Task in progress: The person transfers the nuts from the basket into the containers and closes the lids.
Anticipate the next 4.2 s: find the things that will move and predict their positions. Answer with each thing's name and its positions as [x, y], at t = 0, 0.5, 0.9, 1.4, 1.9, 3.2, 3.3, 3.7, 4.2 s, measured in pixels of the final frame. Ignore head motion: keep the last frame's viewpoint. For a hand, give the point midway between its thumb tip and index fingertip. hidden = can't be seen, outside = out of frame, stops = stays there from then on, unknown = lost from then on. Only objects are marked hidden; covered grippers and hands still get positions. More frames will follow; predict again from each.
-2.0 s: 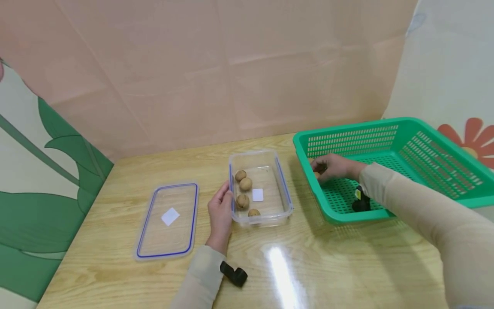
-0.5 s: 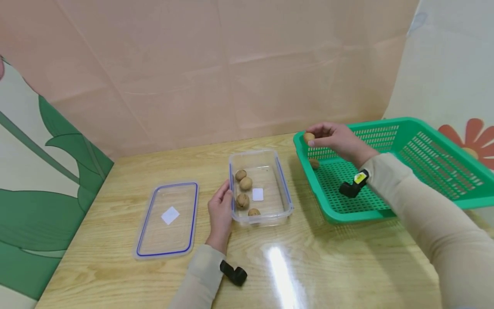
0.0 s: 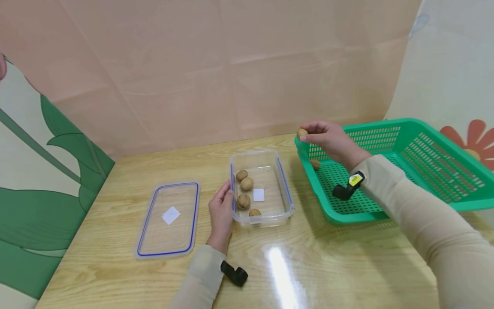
brown walnut: [302, 134] [283, 137] [264, 147] [244, 158] [240, 177] [242, 191] stops
right hand: [309, 134] [291, 137] [272, 145] [252, 158] [246, 177] [267, 140] [275, 136] [297, 130] [321, 137]

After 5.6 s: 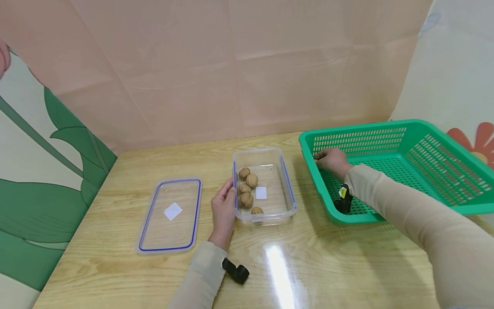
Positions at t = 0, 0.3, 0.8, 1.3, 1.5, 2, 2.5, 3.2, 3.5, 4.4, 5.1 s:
brown walnut: [318, 162] [318, 162] [317, 153] [319, 143] [320, 139] [311, 138] [297, 140] [264, 160] [253, 168] [242, 176] [244, 182]
right hand: [324, 161] [324, 160] [324, 152] [327, 141] [328, 137] [320, 136] [305, 138] [271, 159] [260, 167] [248, 176] [244, 157]

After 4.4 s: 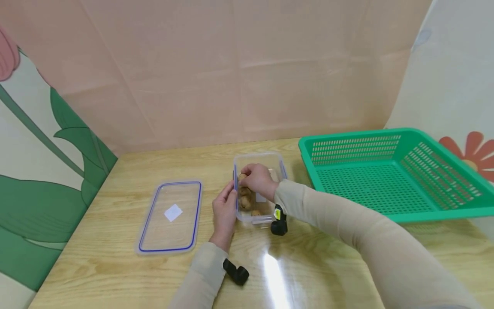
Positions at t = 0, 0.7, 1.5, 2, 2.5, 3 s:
clear plastic lid with blue seal: [172, 216] [172, 216] [172, 216] [171, 216] [172, 215] [180, 195]
left hand: [243, 184] [235, 181] [147, 199] [154, 203] [157, 203] [159, 187]
right hand: [248, 178] [245, 160] [208, 193] [207, 197] [209, 197] [220, 172]

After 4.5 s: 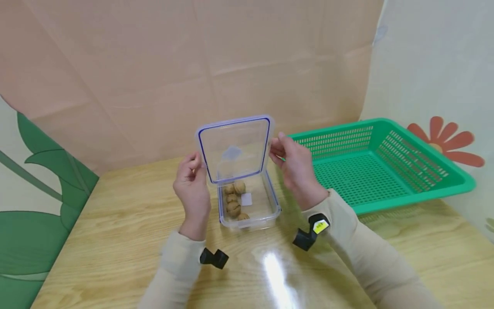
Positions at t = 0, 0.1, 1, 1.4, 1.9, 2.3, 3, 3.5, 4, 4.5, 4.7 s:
clear plastic lid with blue seal: [235, 151] [236, 150] [241, 158] [237, 169] [245, 184] stops
left hand: [213, 162] [214, 164] [212, 173] [216, 185] [226, 199] stops
right hand: [284, 138] [287, 137] [286, 153] [280, 175] [286, 190] [285, 193] [285, 196] [287, 190] [286, 187] stops

